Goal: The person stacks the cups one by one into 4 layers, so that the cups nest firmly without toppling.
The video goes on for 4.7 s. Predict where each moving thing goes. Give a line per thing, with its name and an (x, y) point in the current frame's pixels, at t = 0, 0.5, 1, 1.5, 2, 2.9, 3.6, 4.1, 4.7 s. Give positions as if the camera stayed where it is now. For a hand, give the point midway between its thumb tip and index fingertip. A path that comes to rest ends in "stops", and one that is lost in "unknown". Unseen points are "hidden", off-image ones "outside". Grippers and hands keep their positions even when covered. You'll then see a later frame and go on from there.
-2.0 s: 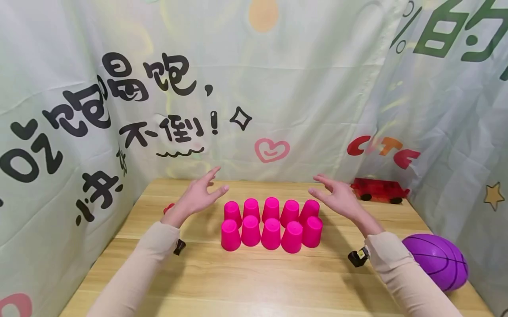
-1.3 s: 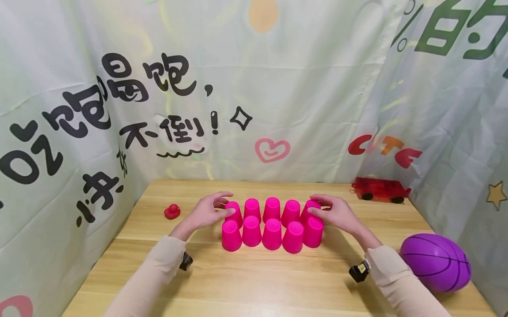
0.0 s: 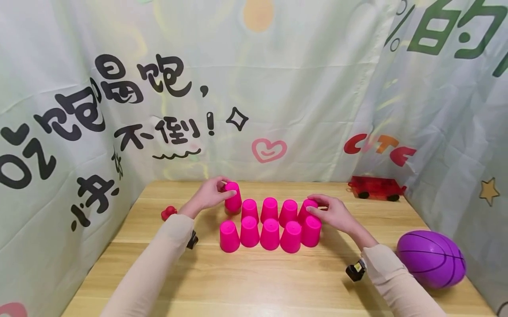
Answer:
pink plastic cup: (233, 196) (243, 184) (252, 180) (251, 181) (251, 185) stops
pink plastic cup: (307, 210) (308, 210) (308, 210) (308, 210) (308, 210) (307, 202) (286, 182) (274, 180) (270, 181)
left hand: (236, 188) (247, 178) (257, 174) (257, 174) (256, 178) (246, 171) (240, 190) (234, 208) (230, 223)
right hand: (313, 204) (313, 204) (313, 204) (313, 204) (313, 205) (312, 193) (291, 175) (277, 172) (273, 174)

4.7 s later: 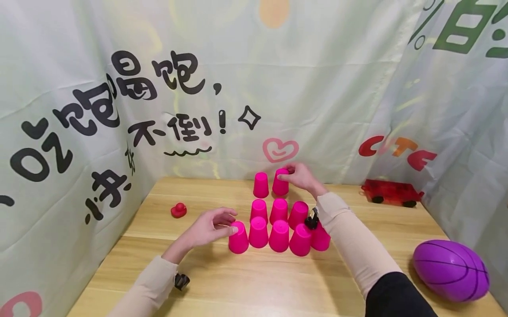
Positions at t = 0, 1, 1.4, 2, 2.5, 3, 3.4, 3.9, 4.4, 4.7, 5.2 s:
pink plastic cup: (238, 238) (238, 237) (238, 236) (238, 237) (235, 217) (238, 199) (240, 192) (244, 187) stops
left hand: (240, 223) (243, 232) (243, 233) (244, 236) (241, 214) (244, 194) (246, 188) (249, 183) stops
right hand: (284, 174) (281, 178) (280, 178) (286, 170) (306, 182) (322, 205) (326, 217) (324, 228) (324, 234) stops

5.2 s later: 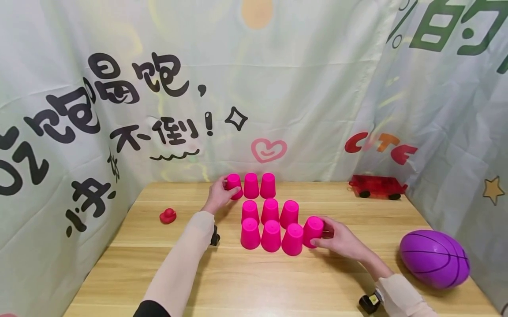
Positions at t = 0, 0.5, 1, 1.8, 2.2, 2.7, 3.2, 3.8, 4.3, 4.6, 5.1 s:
pink plastic cup: (313, 232) (314, 231) (317, 204) (296, 189) (289, 186) (287, 186) stops
pink plastic cup: (250, 233) (250, 233) (250, 233) (250, 233) (250, 233) (250, 233) (250, 233) (251, 233) (251, 234) (251, 234) (245, 221)
left hand: (239, 183) (236, 182) (229, 186) (240, 210) (245, 222) (248, 229) (251, 231) (252, 231) (255, 231) (255, 231) (251, 219)
right hand: (315, 232) (318, 230) (321, 205) (299, 189) (292, 186) (289, 185) (287, 186) (287, 186) (291, 182) (298, 181) (304, 195)

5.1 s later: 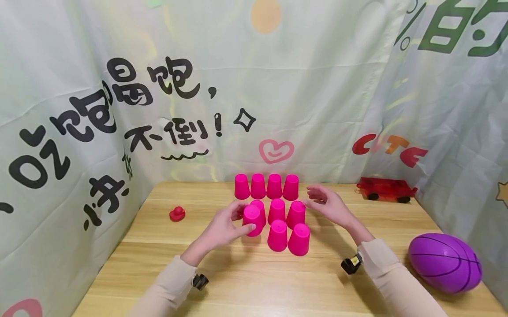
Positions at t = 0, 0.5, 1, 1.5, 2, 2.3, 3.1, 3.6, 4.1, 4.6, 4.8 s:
pink plastic cup: (252, 220) (250, 195) (247, 174) (248, 168) stops
pink plastic cup: (299, 240) (299, 240) (299, 240) (299, 239) (299, 240) (299, 240) (299, 240) (300, 220) (294, 190) (290, 173) (289, 171)
left hand: (258, 218) (255, 192) (251, 170) (252, 164) (253, 163) (253, 163) (252, 163) (244, 168) (247, 189) (255, 207) (258, 211)
right hand: (310, 196) (315, 213) (313, 228) (306, 236) (305, 239) (305, 239) (304, 239) (305, 219) (297, 190) (293, 175) (293, 172)

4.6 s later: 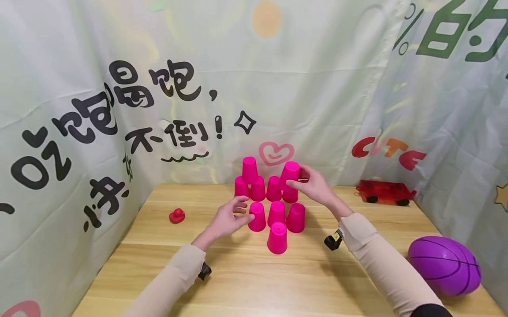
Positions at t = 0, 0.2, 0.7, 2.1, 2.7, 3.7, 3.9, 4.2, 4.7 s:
pink plastic cup: (257, 217) (257, 217) (257, 217) (257, 217) (260, 196) (269, 174) (269, 173) stops
left hand: (255, 209) (258, 213) (259, 216) (263, 215) (265, 194) (272, 171) (273, 170) stops
right hand: (293, 177) (293, 174) (292, 172) (298, 173) (304, 195) (306, 219) stops

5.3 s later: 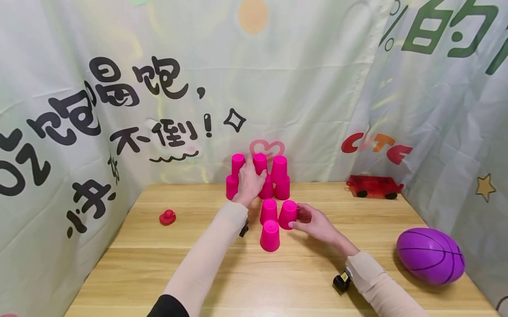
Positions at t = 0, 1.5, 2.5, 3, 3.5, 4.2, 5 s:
pink plastic cup: (287, 215) (288, 185) (279, 157) (276, 149) (273, 148) stops
pink plastic cup: (270, 236) (270, 236) (271, 236) (270, 237) (270, 238) (268, 238) (245, 200)
left hand: (263, 161) (268, 222) (276, 235) (276, 236) (277, 236) (276, 237) (251, 200)
right hand: (295, 216) (293, 185) (285, 157) (281, 148) (279, 148) (280, 144) (286, 177)

